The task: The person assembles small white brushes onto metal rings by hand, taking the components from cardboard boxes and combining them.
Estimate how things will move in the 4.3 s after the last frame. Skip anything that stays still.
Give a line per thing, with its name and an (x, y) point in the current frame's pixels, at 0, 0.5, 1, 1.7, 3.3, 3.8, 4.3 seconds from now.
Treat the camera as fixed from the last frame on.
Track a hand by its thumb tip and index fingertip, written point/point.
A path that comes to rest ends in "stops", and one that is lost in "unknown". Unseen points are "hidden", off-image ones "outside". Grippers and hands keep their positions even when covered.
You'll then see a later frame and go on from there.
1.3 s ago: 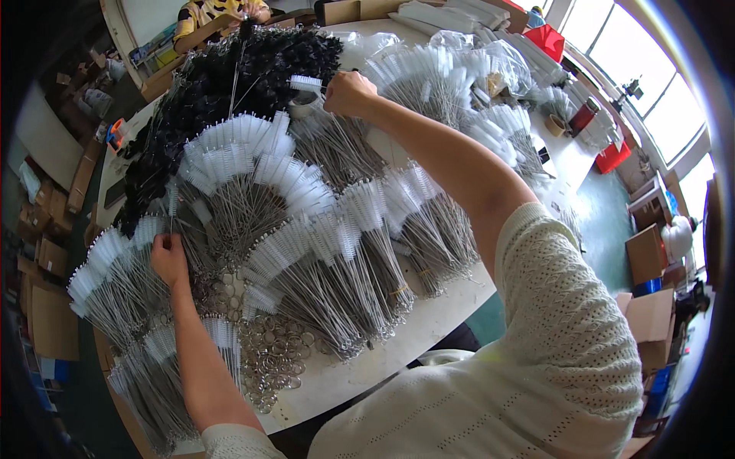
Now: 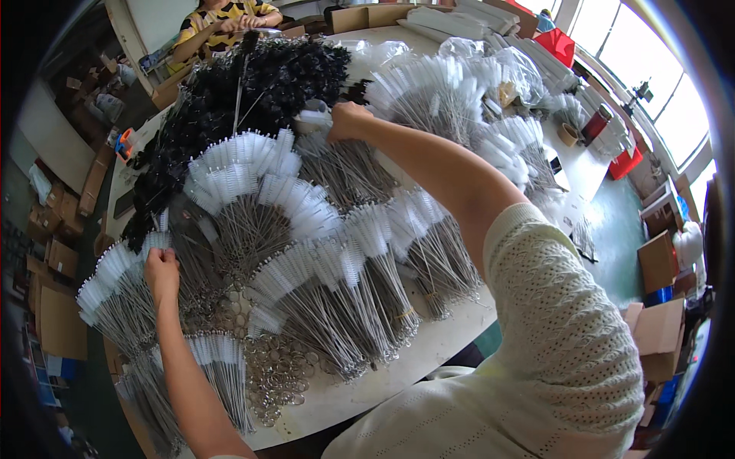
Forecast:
bunch of small white wire brushes: (319, 119) (341, 66) (373, 118) (407, 95) (489, 349) (513, 322) (472, 357)
single white wire brush: (164, 233) (161, 259) (175, 314) (232, 377) hidden hidden hidden
left hand: (170, 248)/(167, 258) (172, 269)/(179, 267) (186, 342)/(199, 341) (279, 399)/(292, 387) unknown
right hand: (333, 140)/(339, 125) (360, 90)/(360, 92) (396, 132)/(393, 121) (409, 41)/(395, 55) (450, 368)/(444, 365) (472, 324)/(467, 320) (423, 377)/(414, 373)

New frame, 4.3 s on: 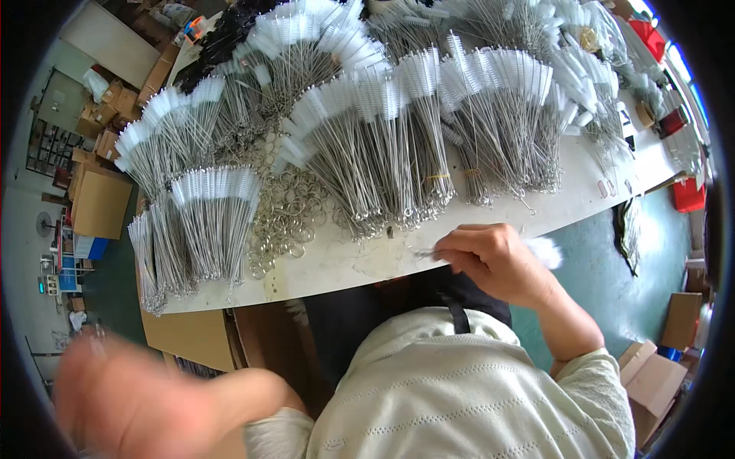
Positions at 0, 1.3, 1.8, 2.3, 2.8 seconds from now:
bunch of small white wire brushes: (514, 254) (488, 248) (488, 254) (415, 275) (481, 230)
metal ring: hidden hidden (305, 228) (360, 257) (356, 285)
left hand: outside (321, 231)/(316, 225) (290, 221)/(295, 221) (353, 246)/(352, 238) (354, 295)/(354, 258)
right hand: (453, 260)/(444, 252) (428, 243)/(430, 246) (422, 254)/(427, 250) (373, 290)/(365, 281) (383, 293)/(374, 287)

